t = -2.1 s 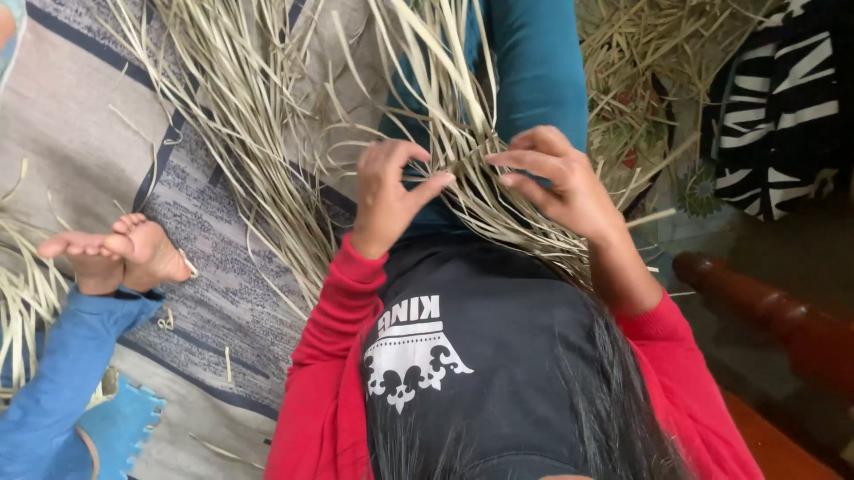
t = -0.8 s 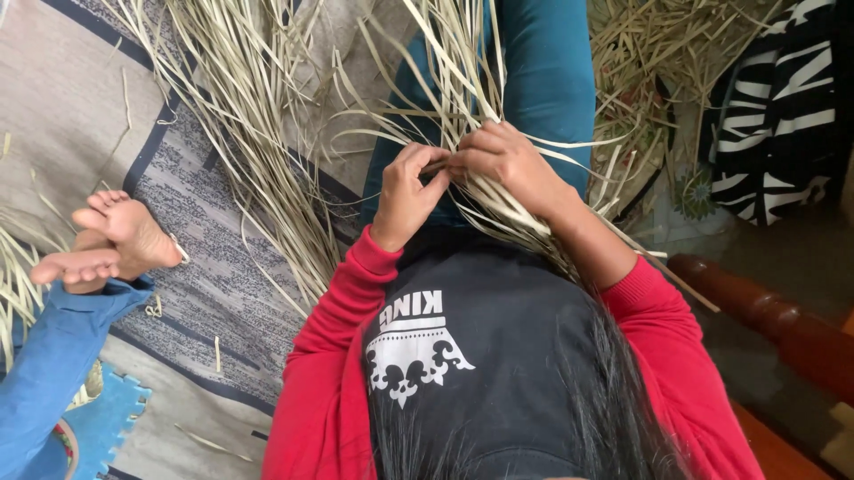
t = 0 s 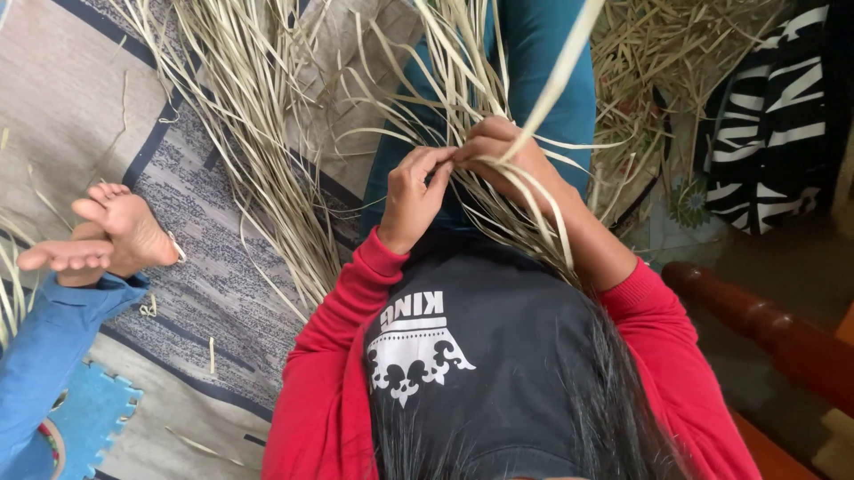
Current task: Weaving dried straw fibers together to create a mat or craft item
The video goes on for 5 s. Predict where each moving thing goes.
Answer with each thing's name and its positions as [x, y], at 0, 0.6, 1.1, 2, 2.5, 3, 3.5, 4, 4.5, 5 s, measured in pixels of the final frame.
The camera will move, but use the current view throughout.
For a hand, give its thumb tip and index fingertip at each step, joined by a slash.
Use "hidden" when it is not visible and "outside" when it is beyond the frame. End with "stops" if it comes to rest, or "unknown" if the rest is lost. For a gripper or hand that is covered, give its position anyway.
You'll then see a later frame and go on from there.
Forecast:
partly woven straw piece: [472, 147] [479, 146] [482, 146] [487, 138] [490, 136] [485, 141] stops
left hand: [450, 161]/[457, 153] [458, 160]/[456, 162] [459, 165]/[461, 158] [460, 153]/[459, 152] [461, 147]/[461, 150] [469, 157]/[454, 162] [451, 145]/[453, 141] [460, 148]/[462, 144] [470, 147]/[460, 152] [465, 140]/[447, 166]
right hand: [459, 165]/[460, 158] [477, 188]/[460, 170] [473, 135]/[461, 108] [467, 173]/[464, 171] [483, 169]/[477, 153] [472, 119]/[478, 119] [468, 172]/[465, 163] [485, 155]/[487, 137] [513, 35]/[535, 10] [459, 178]/[485, 176]

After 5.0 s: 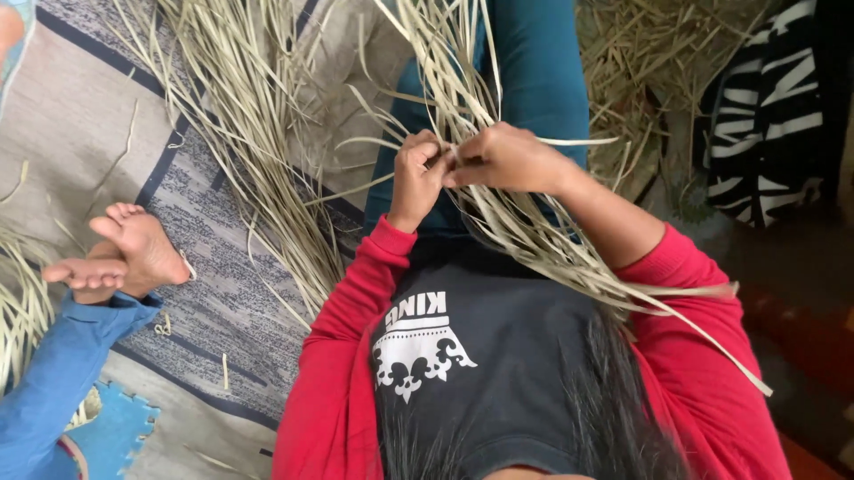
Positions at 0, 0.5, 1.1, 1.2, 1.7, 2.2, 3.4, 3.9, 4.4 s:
partly woven straw piece: [472, 147] [474, 154] [473, 149] [473, 151] [489, 156] [494, 156] [501, 42] [504, 63] [518, 105]
left hand: [456, 150]/[441, 176] [455, 149]/[430, 174] [450, 152]/[431, 172] [451, 155]/[433, 172] [467, 152]/[446, 176] [466, 150]/[454, 167] [474, 169]/[463, 151] [433, 176]/[512, 84] outside
right hand: [452, 186]/[478, 183] [461, 228]/[463, 213] [429, 192]/[425, 186] [440, 200]/[439, 195] [585, 260]/[583, 260] [717, 206]/[791, 176] [579, 154]/[600, 170] [583, 188]/[588, 207] [606, 219]/[605, 211]

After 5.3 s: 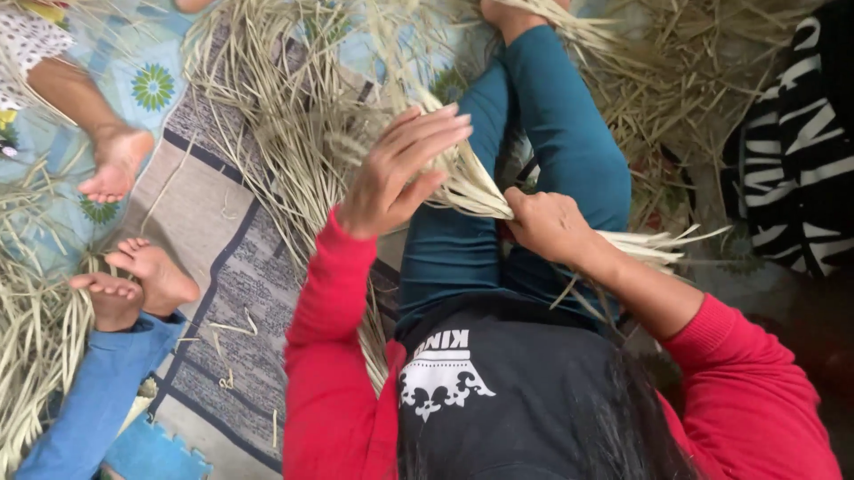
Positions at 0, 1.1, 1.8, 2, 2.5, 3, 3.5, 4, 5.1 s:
partly woven straw piece: [447, 160] [444, 197] [423, 196] [467, 136] [475, 141] [449, 131] [461, 160] [501, 169] [499, 178]
left hand: [452, 175]/[472, 127] [433, 189]/[433, 173] [378, 215]/[356, 168] [351, 205]/[335, 168] [465, 165]/[458, 131] [388, 164]/[398, 136] [388, 106]/[437, 101] [431, 60]/[441, 58] [467, 185]/[464, 184]
right hand: [509, 220]/[520, 214] [526, 234]/[527, 237] [520, 249]/[513, 231] [527, 211]/[519, 221] [530, 220]/[523, 229] [566, 188]/[565, 187] [578, 182]/[561, 165] [598, 263]/[579, 219] [562, 314]/[580, 248]

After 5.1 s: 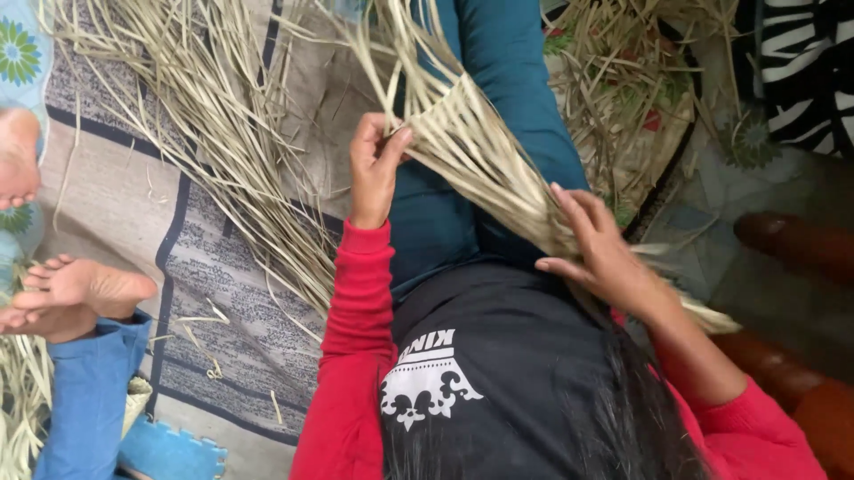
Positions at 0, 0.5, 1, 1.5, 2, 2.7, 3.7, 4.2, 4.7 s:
partly woven straw piece: [444, 117] [449, 123] [447, 115] [443, 107] [440, 114] [435, 111] [426, 124] [425, 122] [421, 119]
left hand: [407, 133]/[403, 132] [421, 163]/[416, 134] [424, 133]/[413, 131] [424, 122]/[417, 114] [426, 134]/[412, 129] [410, 149]/[395, 105] [413, 121]/[405, 78] [411, 107]/[409, 82] [414, 106]/[405, 78]
right hand: [541, 267]/[554, 188] [508, 126]/[482, 89] [480, 110]/[489, 107] [466, 97]/[472, 91] [475, 118]/[468, 89] [473, 94]/[476, 90] [424, 134]/[420, 133] stops

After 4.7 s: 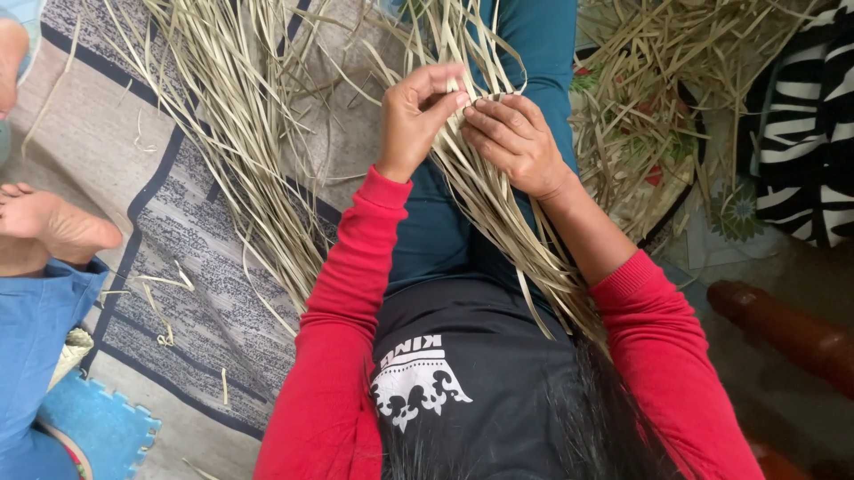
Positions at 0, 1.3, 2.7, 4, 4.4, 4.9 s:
partly woven straw piece: [470, 113] [473, 114] [474, 136] [479, 108] stops
single long straw strip: hidden hidden outside [531, 196] [553, 66] [552, 149]
left hand: [464, 98]/[463, 68] [472, 75]/[478, 24] outside [434, 263]/[414, 254] [398, 123]/[409, 116] [483, 196]/[490, 195]
right hand: [469, 136]/[463, 124] [473, 151]/[464, 133] [537, 151]/[538, 131] [651, 151]/[645, 154] outside [549, 191]/[541, 173]

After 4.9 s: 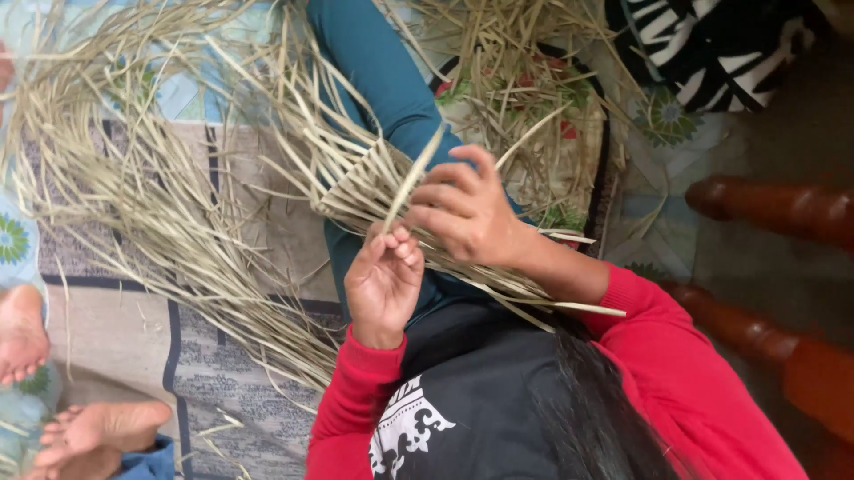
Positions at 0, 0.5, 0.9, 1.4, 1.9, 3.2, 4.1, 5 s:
partly woven straw piece: [354, 177] [354, 177] [354, 167] [358, 171] [364, 175] [363, 180] [368, 168] [366, 165]
single long straw strip: [411, 184] [98, 329] hidden hidden hidden hidden hidden hidden
left hand: [381, 244]/[385, 242] [46, 427]/[48, 417] [342, 169]/[345, 164] [338, 166]/[331, 168] [340, 168]/[340, 169] [347, 169]/[345, 176] [364, 177]/[360, 181] [360, 165]/[356, 178]
right hand: [423, 219]/[408, 208] [550, 56]/[540, 52] [357, 173]/[340, 151] [356, 157]/[363, 149] [361, 164]/[373, 158] [354, 199]/[365, 192] [371, 176]/[375, 180] [351, 150]/[366, 150]

